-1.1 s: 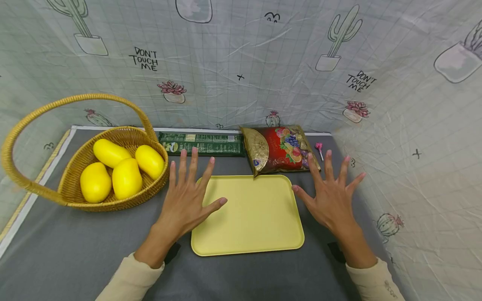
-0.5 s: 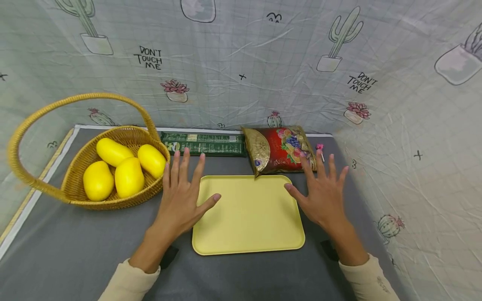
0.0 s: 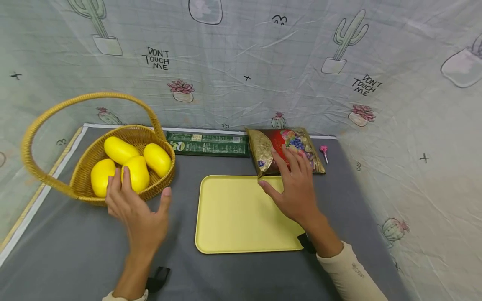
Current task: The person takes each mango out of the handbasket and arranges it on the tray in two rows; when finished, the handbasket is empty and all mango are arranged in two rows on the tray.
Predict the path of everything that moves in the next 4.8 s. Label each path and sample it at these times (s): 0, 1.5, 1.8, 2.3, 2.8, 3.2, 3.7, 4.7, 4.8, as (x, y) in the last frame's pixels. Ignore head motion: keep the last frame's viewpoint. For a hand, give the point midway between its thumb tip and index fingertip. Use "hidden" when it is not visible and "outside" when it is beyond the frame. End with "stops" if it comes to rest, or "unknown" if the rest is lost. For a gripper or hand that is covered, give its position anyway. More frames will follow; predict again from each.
yellow mango: (136, 174) (136, 174) (136, 174) (134, 176) (127, 177) (126, 176) (129, 169) (180, 160) (187, 162)
left hand: (145, 178) (96, 190) stops
right hand: (264, 166) (145, 169) (131, 168) (127, 169) (119, 174) (120, 172) (126, 165) (180, 159) (187, 160)

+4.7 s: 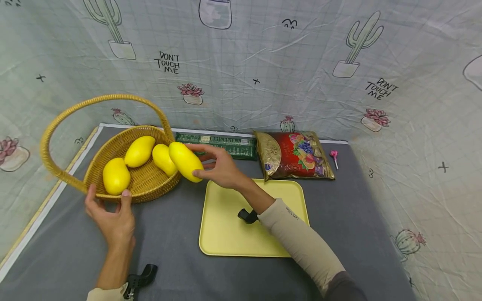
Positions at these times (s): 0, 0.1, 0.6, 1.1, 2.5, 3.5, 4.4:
yellow mango: (186, 161) (193, 163) (217, 178) (224, 184) (224, 189) stops
yellow mango: (164, 159) (164, 159) (164, 159) (164, 159) (163, 159) (149, 170) (145, 165)
right hand: (187, 160) (194, 161) (216, 177) (223, 184) (149, 157) (141, 167) (139, 161)

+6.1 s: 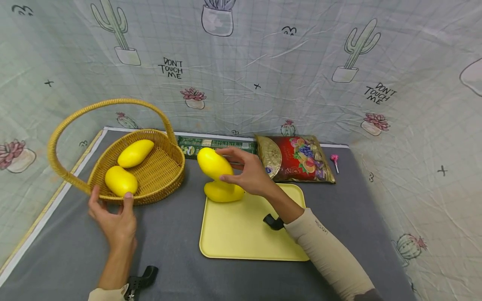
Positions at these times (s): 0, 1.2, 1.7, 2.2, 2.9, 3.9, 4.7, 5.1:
yellow mango: (215, 166) (269, 194) stops
right hand: (216, 165) (269, 194) (268, 195) (247, 187) (192, 178) (125, 173) (112, 178) (114, 178)

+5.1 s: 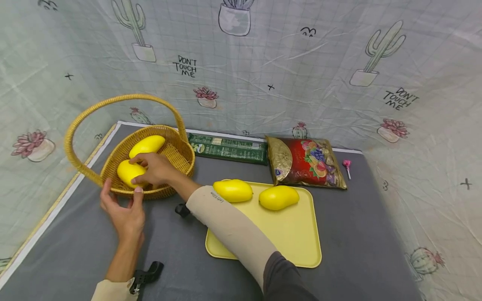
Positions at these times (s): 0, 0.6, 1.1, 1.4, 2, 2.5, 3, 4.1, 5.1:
yellow mango: (132, 174) (138, 168) (155, 167) (172, 174) (206, 198) (224, 212) (228, 216) (224, 222) (224, 222)
right hand: (126, 172) (136, 167) (157, 167) (175, 173) (209, 198) (227, 215) (230, 218) (171, 172) (137, 152)

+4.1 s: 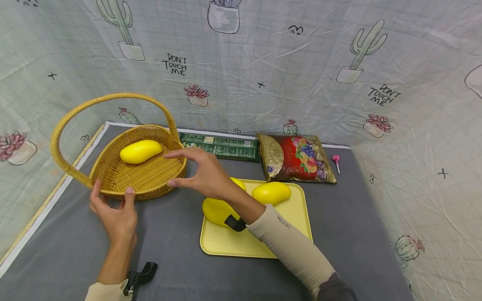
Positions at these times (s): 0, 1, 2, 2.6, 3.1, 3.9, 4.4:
yellow mango: (141, 151) (139, 151) (134, 165) (131, 166) (143, 166) (201, 190) (246, 200)
right hand: (164, 171) (127, 152) (130, 164) (127, 166) (141, 166) (199, 190) (240, 199)

